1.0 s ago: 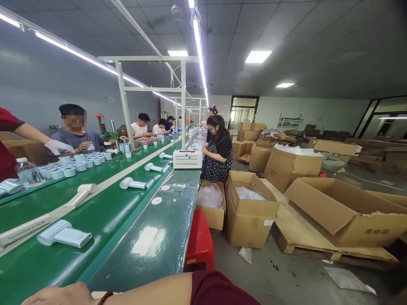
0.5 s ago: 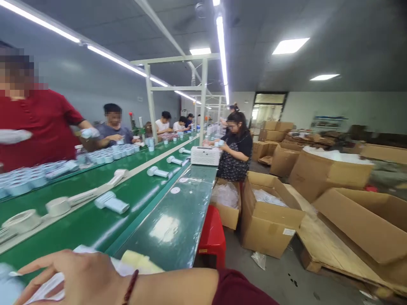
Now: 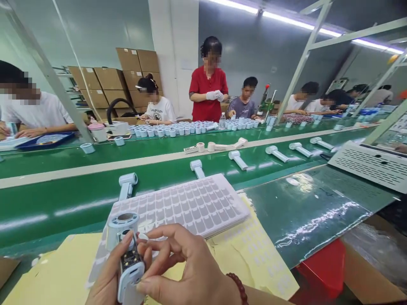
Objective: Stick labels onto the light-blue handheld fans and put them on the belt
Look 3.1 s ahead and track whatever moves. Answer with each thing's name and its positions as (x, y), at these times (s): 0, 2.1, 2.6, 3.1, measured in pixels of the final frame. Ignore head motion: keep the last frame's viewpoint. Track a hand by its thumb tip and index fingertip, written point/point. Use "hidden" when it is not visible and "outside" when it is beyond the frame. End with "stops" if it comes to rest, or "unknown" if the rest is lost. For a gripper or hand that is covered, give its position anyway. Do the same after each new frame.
light-blue handheld fan: (126, 252) hidden hidden (124, 266)
right hand: outside/(142, 240) (144, 284)/(151, 285) (146, 300)/(151, 298) outside/(137, 299)

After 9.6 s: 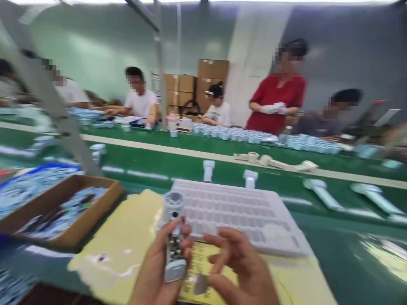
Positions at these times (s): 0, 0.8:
light-blue handheld fan: (174, 236) (179, 228)
right hand: (208, 275)/(214, 238) (182, 264)/(198, 217)

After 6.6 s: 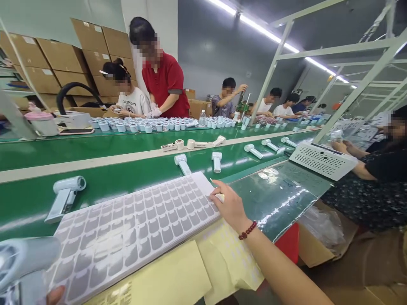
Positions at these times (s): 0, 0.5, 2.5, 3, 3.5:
right hand: (211, 191)/(213, 183) outside/(97, 286) outside outside outside

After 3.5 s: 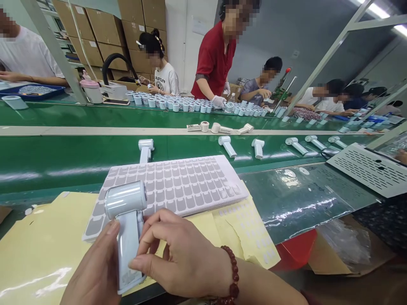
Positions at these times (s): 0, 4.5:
right hand: (120, 277)/(142, 266) (181, 195)/(190, 172)

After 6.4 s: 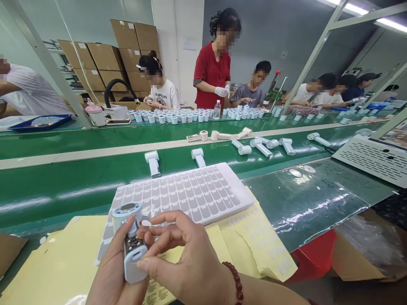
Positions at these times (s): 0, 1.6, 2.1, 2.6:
light-blue handheld fan: (131, 239) hidden hidden (140, 242)
right hand: (128, 282)/(148, 225) (163, 255)/(166, 256) (161, 249)/(169, 251) (138, 290)/(153, 275)

